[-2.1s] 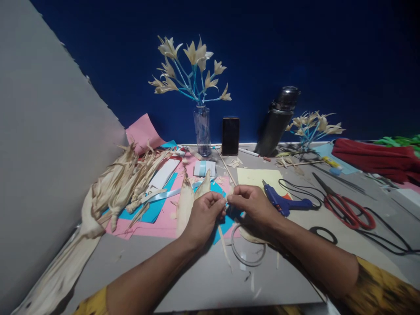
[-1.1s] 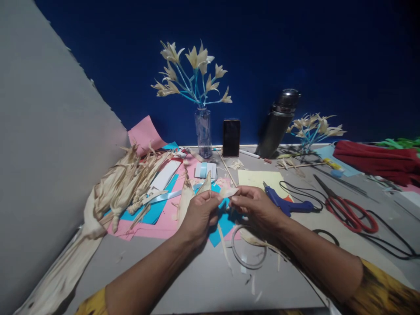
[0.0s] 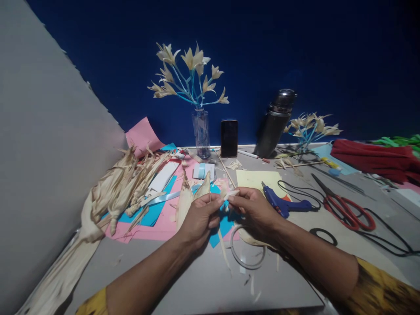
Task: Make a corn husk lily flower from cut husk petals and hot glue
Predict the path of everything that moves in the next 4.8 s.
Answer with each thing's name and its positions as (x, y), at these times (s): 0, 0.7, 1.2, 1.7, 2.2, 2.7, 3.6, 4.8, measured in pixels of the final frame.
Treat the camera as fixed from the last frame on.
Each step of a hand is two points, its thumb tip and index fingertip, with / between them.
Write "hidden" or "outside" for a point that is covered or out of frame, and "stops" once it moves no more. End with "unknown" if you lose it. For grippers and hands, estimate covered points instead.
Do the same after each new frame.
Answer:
small corn husk flower piece: (229, 194) (232, 196) (235, 200) (234, 205) (228, 200) (230, 200) (245, 171) (236, 169)
blue hot glue gun: (280, 204) (280, 204) (280, 204) (280, 204) (277, 202) (281, 200) (284, 199) (263, 188)
left hand: (226, 198)/(219, 205) (227, 200)/(219, 205) (231, 204)/(223, 208) (231, 204)/(224, 212) (226, 200)/(217, 207) (225, 200)/(214, 206) (250, 164)/(243, 165) (241, 169)/(233, 174)
right hand: (228, 199)/(232, 206) (238, 198)/(241, 203) (251, 201)/(248, 196) (240, 208)/(243, 214) (298, 210)/(286, 201) (298, 209)/(290, 201) (302, 210)/(287, 200) (264, 201)/(264, 200)

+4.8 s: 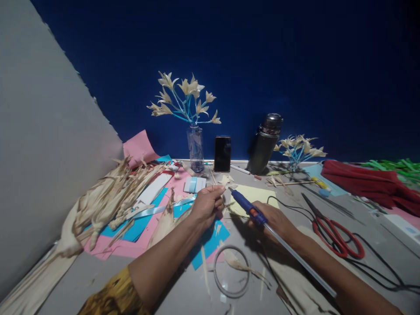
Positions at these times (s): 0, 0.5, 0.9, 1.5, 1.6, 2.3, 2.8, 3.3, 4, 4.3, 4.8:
blue hot glue gun: (249, 207) (249, 208) (250, 209) (250, 209) (249, 209) (256, 202) (255, 203) (256, 203) (262, 202) (262, 203) (259, 205)
right hand: (251, 221)/(251, 220) (251, 221)/(253, 222) (250, 221)/(253, 221) (250, 221)/(254, 222) (250, 221)/(255, 222) (257, 214)/(256, 221) (257, 215)/(265, 228) (257, 214)/(265, 226) (266, 218)/(254, 217) (269, 221)/(254, 218) (266, 221)/(257, 222)

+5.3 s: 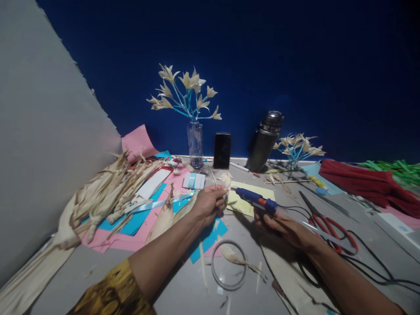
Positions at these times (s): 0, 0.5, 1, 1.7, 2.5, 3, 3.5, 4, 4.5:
small corn husk flower piece: (227, 186) (228, 186) (227, 183) (242, 187) (246, 193) (246, 194) (246, 193) (245, 194) (246, 196)
blue hot glue gun: (256, 202) (255, 203) (269, 218) (269, 231) stops
left hand: (231, 189)/(223, 193) (230, 188)/(222, 193) (230, 186)/(220, 189) (240, 192)/(232, 195) (245, 198)/(237, 202) (245, 197)/(238, 203) (244, 200)/(238, 202) (244, 200)/(237, 201) (242, 203)/(233, 202)

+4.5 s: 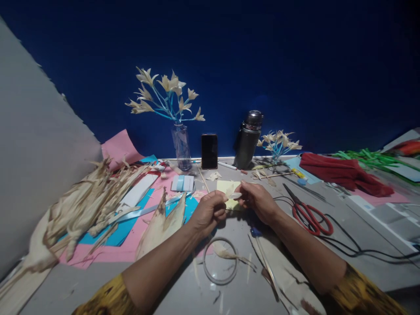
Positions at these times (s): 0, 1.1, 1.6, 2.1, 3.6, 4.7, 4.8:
left hand: (229, 200)/(220, 200) (231, 196)/(224, 200) (231, 197)/(224, 201) (235, 199)/(227, 206) (235, 201)/(229, 200) (234, 199)/(230, 206) (235, 200)/(230, 207)
right hand: (239, 182)/(236, 196) (235, 194)/(239, 200) (235, 194)/(238, 200) (236, 193)/(239, 200) (236, 194)/(238, 199) (236, 198)/(238, 199) (236, 198)/(237, 197)

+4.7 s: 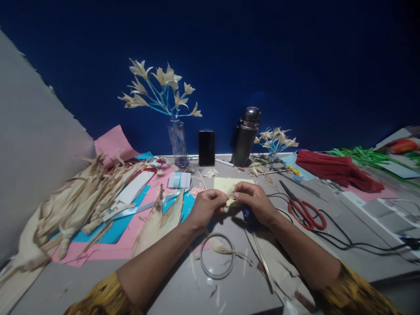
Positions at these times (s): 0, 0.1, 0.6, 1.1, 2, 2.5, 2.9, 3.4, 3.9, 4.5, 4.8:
small corn husk flower piece: (230, 193) (230, 194) (231, 193) (231, 196) (228, 189) (225, 188) (223, 187) (219, 184) (218, 181) (230, 189) (232, 191)
blue hot glue gun: (247, 214) (247, 214) (247, 214) (247, 214) (247, 214) (247, 214) (251, 215) (254, 214) (284, 183) (271, 199) (269, 200)
left hand: (231, 196)/(226, 202) (232, 197)/(227, 203) (231, 197)/(226, 202) (232, 196)/(228, 203) (227, 193)/(223, 198) (224, 193)/(220, 197) (223, 191)/(220, 194) (219, 188)/(214, 193) (219, 186)/(215, 190) (227, 193)/(224, 196) (228, 196)/(227, 199)
right hand: (233, 195)/(235, 196) (233, 195)/(234, 194) (234, 193)/(235, 194) (234, 191)/(237, 194) (237, 186)/(237, 188) (247, 184)/(248, 186) (269, 224)/(256, 216) (269, 223)/(260, 216) (283, 197)/(272, 192) (279, 211)/(261, 209) (279, 212)/(261, 212)

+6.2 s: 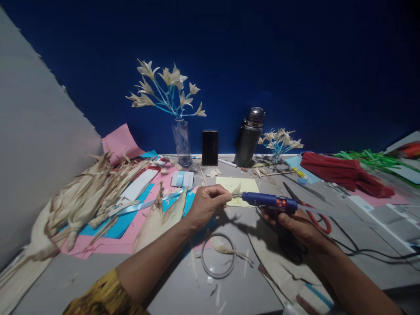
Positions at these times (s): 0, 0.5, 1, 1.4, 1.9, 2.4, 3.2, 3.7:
small corn husk flower piece: (235, 192) (235, 190) (229, 185) (230, 186) (234, 190) stops
blue hot glue gun: (270, 202) (269, 203) (254, 213) (247, 214) stops
left hand: (234, 197)/(230, 201) (232, 196)/(228, 199) (228, 189)/(224, 193) (231, 191)/(227, 196) (233, 194)/(230, 200) (234, 195)/(231, 201) stops
right hand: (277, 216)/(263, 217) (277, 219)/(265, 221) (263, 222)/(261, 217) (253, 204)/(249, 197) (240, 194)/(240, 195) (236, 195)/(242, 197) stops

